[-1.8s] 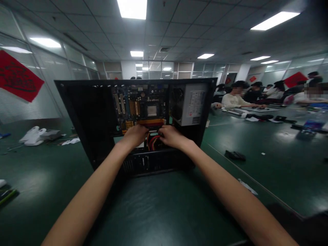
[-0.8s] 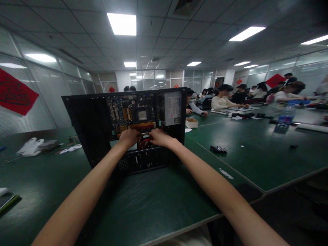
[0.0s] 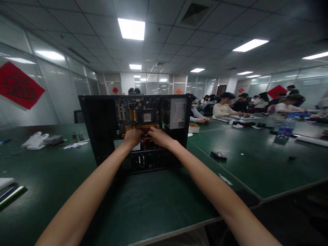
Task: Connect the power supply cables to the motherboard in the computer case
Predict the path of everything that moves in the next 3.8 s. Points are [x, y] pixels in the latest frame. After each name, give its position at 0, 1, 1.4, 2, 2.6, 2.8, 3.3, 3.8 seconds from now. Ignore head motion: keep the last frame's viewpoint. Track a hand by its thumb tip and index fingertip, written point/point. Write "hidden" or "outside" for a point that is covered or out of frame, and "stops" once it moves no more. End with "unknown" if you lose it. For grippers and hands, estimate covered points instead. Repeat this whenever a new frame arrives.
multicolored power supply cable bundle: [147, 142] [145, 141] [146, 140] [147, 142] [147, 141] [147, 143] [155, 141] [155, 141]
left hand: [143, 136]/[143, 136] [142, 137]/[143, 137] [143, 135]/[144, 137] [143, 136]/[144, 137] [143, 136]/[143, 137] [143, 136]/[143, 137] [147, 144]/[145, 149] [145, 139]/[144, 145]
right hand: [150, 136]/[148, 136] [149, 135]/[147, 134] [149, 135]/[148, 135] [155, 136]/[151, 137] [155, 136]/[152, 137] [154, 135]/[152, 137] [172, 148]/[179, 148] [170, 149]/[177, 148]

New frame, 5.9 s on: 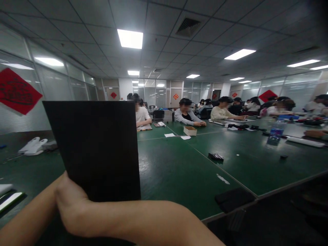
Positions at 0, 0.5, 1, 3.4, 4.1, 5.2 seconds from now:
black computer case: hidden [105, 152] [136, 136] [133, 137] stops
multicolored power supply cable bundle: [156, 144] [156, 144] [156, 144] [143, 142] [150, 132] [147, 132]

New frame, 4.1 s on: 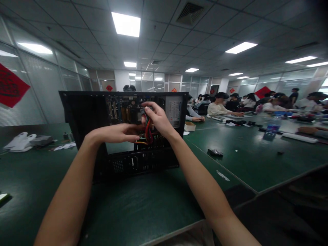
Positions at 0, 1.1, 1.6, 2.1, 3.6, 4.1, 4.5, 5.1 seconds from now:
multicolored power supply cable bundle: [148, 128] [146, 128] [140, 127] [140, 138] [141, 143] [141, 142] [141, 143] [138, 144]
left hand: [139, 139]/[145, 133] [137, 118]/[137, 110] [134, 116]/[137, 111] unknown
right hand: [144, 107]/[141, 107] [140, 112]/[136, 106] [146, 117]/[136, 109] [149, 132]/[147, 131] [147, 142]/[147, 140] [146, 140]/[145, 138] [143, 137]/[142, 136] [144, 136]/[143, 135]

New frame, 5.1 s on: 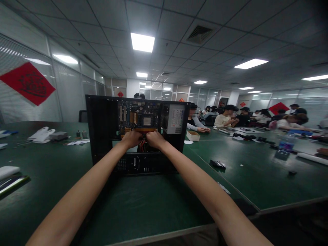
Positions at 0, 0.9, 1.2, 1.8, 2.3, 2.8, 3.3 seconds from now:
multicolored power supply cable bundle: [142, 145] [142, 144] [142, 143] [144, 144] [144, 143] [151, 145] [151, 145]
left hand: [142, 140]/[142, 140] [141, 140]/[142, 140] [143, 139]/[142, 139] [142, 139]/[142, 140] [142, 138]/[143, 138] [144, 141]/[141, 146] [135, 132]/[134, 139]
right hand: [148, 139]/[148, 138] [149, 139]/[148, 138] [147, 139]/[147, 138] [153, 140]/[150, 140] [153, 139]/[151, 139] [168, 155]/[173, 154] [160, 151]/[165, 154]

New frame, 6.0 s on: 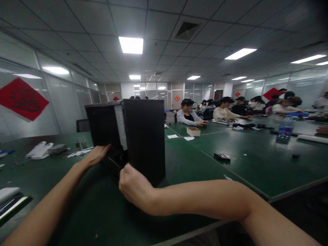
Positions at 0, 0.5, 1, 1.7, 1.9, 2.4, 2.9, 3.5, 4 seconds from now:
black computer case: [131, 141] [145, 133] [145, 136] stops
multicolored power supply cable bundle: [153, 147] [153, 147] [153, 147] [157, 147] [153, 146] [156, 134] [159, 133] [164, 136] [164, 138]
right hand: [121, 185]/[126, 180] [170, 145]/[174, 144] [169, 151]/[177, 149] [155, 153]/[157, 155] [149, 138]/[153, 144] [157, 124]/[159, 133] [153, 121]/[155, 132] [150, 129]/[149, 130] [149, 131]/[147, 128]

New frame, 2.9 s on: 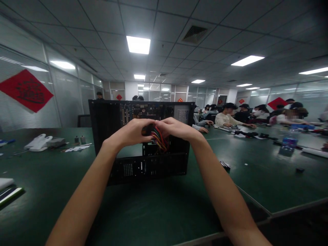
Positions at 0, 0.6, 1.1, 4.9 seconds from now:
multicolored power supply cable bundle: [158, 138] [162, 142] [162, 143] [148, 148]
left hand: [153, 138]/[159, 124] [153, 137]/[157, 121] [151, 135]/[154, 120] [144, 143]/[145, 144]
right hand: [154, 124]/[155, 135] [150, 131]/[149, 133] [148, 133]/[147, 130] [155, 142]/[151, 141]

